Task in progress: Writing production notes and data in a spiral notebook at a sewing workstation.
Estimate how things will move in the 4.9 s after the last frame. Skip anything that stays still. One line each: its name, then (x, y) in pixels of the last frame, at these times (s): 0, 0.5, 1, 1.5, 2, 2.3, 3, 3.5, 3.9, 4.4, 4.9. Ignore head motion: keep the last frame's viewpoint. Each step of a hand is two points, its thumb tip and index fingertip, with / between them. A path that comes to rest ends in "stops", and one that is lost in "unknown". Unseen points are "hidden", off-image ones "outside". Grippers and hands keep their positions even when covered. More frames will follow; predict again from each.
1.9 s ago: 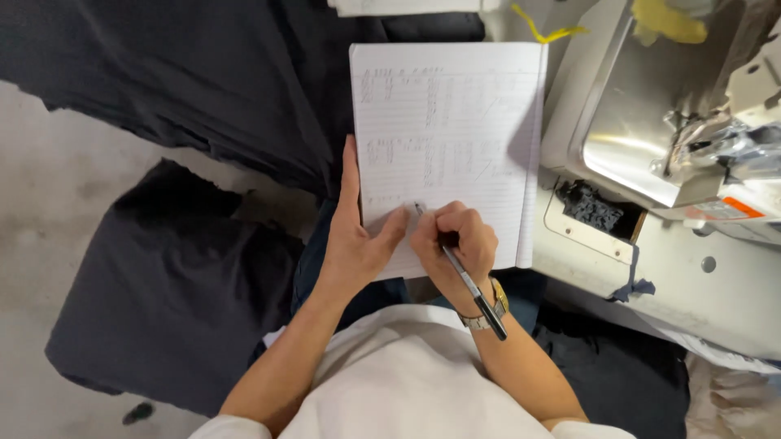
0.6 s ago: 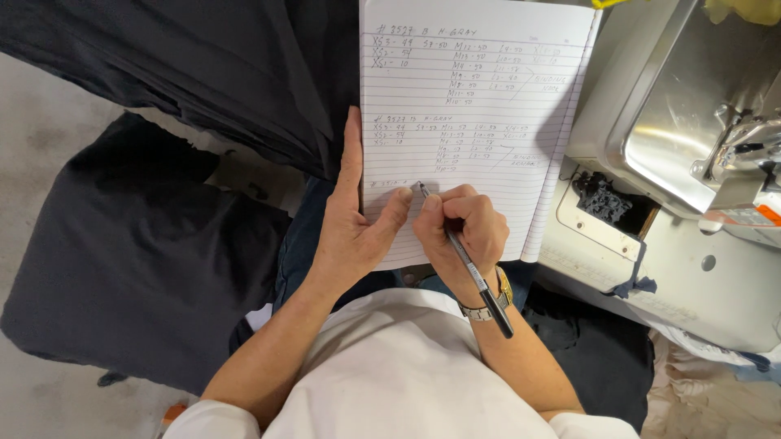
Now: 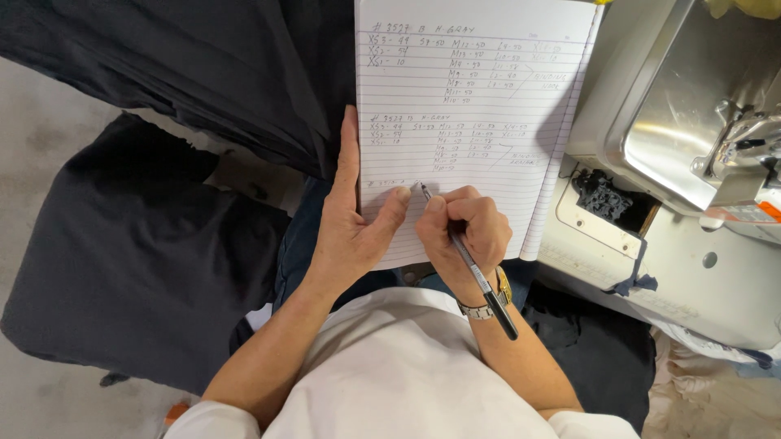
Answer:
right hand: (439, 198)/(451, 224) (438, 198)/(450, 224) (440, 200)/(453, 226) (443, 199)/(456, 227) (441, 200)/(453, 227) (447, 200)/(458, 229) (449, 198)/(460, 227) (452, 199)/(463, 227) stops

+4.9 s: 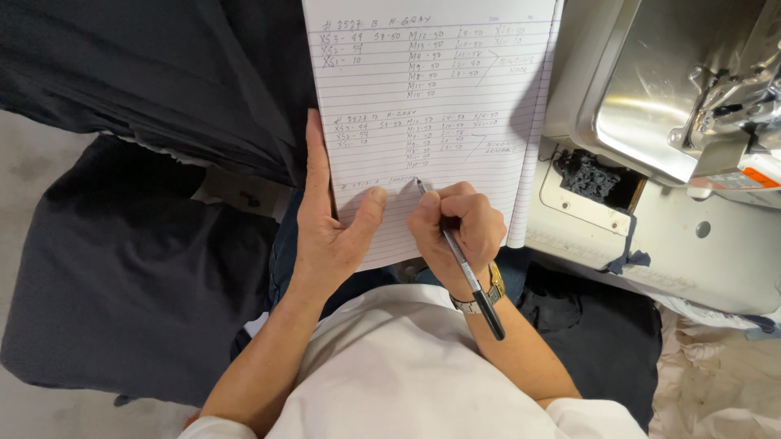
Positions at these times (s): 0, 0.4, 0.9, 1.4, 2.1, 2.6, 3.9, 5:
lined spiral notebook: (431, 129) (428, 128) (426, 131) (426, 133) (425, 131) (423, 131) (430, 146) (428, 149)

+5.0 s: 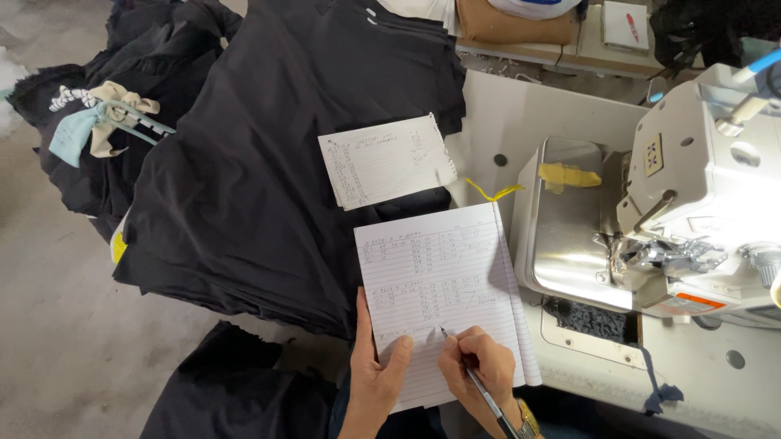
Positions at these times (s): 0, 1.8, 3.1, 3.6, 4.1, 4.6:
black and clear pen: (481, 388) (511, 366) (524, 351) (535, 360) (506, 372) (512, 367)
right hand: (451, 340)/(463, 355) (485, 313)/(483, 293) (498, 298)/(490, 285) (505, 304)/(499, 297) (474, 316)/(471, 307) (479, 312)/(477, 304)

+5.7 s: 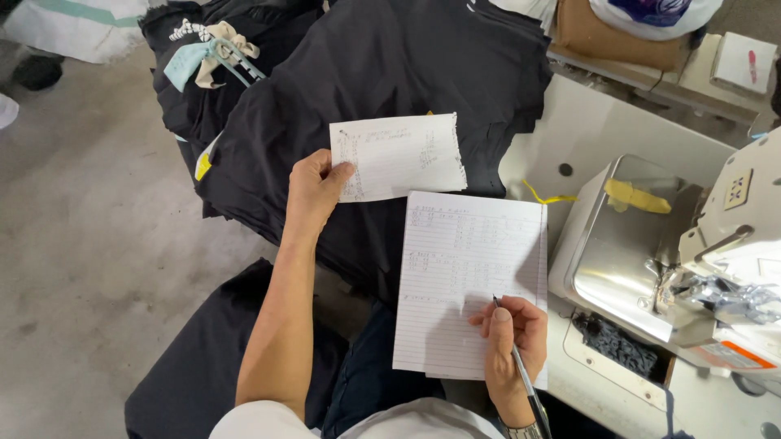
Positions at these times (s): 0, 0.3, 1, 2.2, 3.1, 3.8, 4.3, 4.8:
lined spiral notebook: (472, 284) (472, 284) (472, 284) (468, 295) (409, 305) (444, 326) (469, 342) (536, 377)
black and clear pen: (522, 371) (519, 371) (518, 365) (471, 164) (549, 180) outside outside outside
torn handwritten note sheet: (398, 156) (398, 156) (400, 158) (392, 160) (448, 138) (634, 427) outside outside
left hand: (349, 164)/(343, 177) (351, 165)/(348, 171) (404, 302)/(379, 324) (432, 328)/(444, 317) (363, 347)/(369, 329) unknown
right hand: (503, 312)/(504, 302) (500, 311)/(502, 300) (501, 311)/(504, 303) (453, 150)/(455, 160) (511, 155)/(513, 152) outside outside outside

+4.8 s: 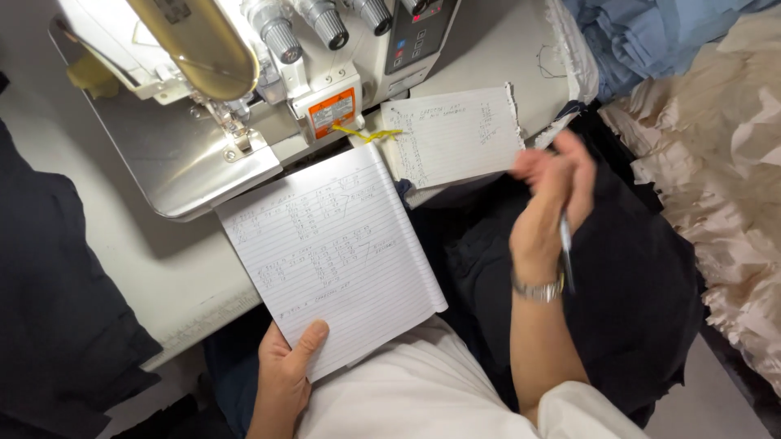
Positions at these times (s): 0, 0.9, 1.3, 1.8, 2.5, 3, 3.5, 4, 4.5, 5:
lined spiral notebook: (330, 259) (276, 291) (274, 291) (312, 271) (319, 256) (315, 264) (319, 258) (321, 259) (324, 251) (302, 267)
black and clear pen: (565, 239) (403, 303) (389, 309) (410, 295) (383, 345) (355, 355) (359, 350) (355, 346) (370, 359) (342, 376)
left hand: (320, 326)/(311, 297) (271, 363)/(257, 335) (262, 356)/(258, 326) (289, 331)/(290, 294) (298, 328)/(289, 286) (295, 339)/(296, 307) (292, 334)/(295, 297) (290, 332)/(294, 299) (306, 332)/(316, 305) (289, 339)/(289, 309)
right hand: (565, 160)/(559, 135) (361, 274)/(361, 246) (344, 266)/(350, 234) (349, 248)/(325, 246) (322, 332)/(315, 319) (297, 344)/(303, 341) (303, 336)/(308, 334) (300, 336)/(308, 329) (313, 339)/(312, 332) (289, 348)/(308, 357)

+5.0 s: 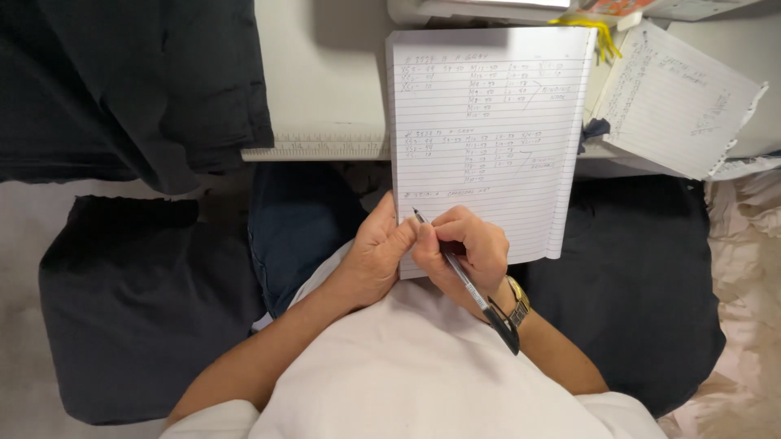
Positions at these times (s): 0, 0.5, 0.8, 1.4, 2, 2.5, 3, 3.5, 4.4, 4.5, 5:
lined spiral notebook: (483, 151) (490, 149) (491, 145) (490, 146) (488, 146) (490, 147) (488, 146) (490, 149) (475, 153) (474, 154) (463, 150)
black and clear pen: (467, 282) (466, 269) (465, 267) (464, 267) (470, 267) (477, 269) (475, 266) (480, 266) (503, 270) stops
left hand: (419, 215)/(430, 185) (419, 211)/(430, 177) (417, 210)/(427, 177) (417, 214)/(433, 180) (413, 211)/(428, 179) (413, 210)/(429, 180) (416, 209)/(428, 176) (416, 211)/(427, 177) (422, 218)/(427, 185) (424, 218)/(426, 187) (414, 218)/(414, 184)
right hand: (425, 225)/(435, 244) (426, 219)/(439, 235) (426, 217)/(439, 232) (422, 217)/(437, 235) (430, 218)/(443, 234) (441, 219)/(453, 236) (437, 217)/(452, 233) (443, 215)/(455, 233) (467, 217)/(482, 233) stops

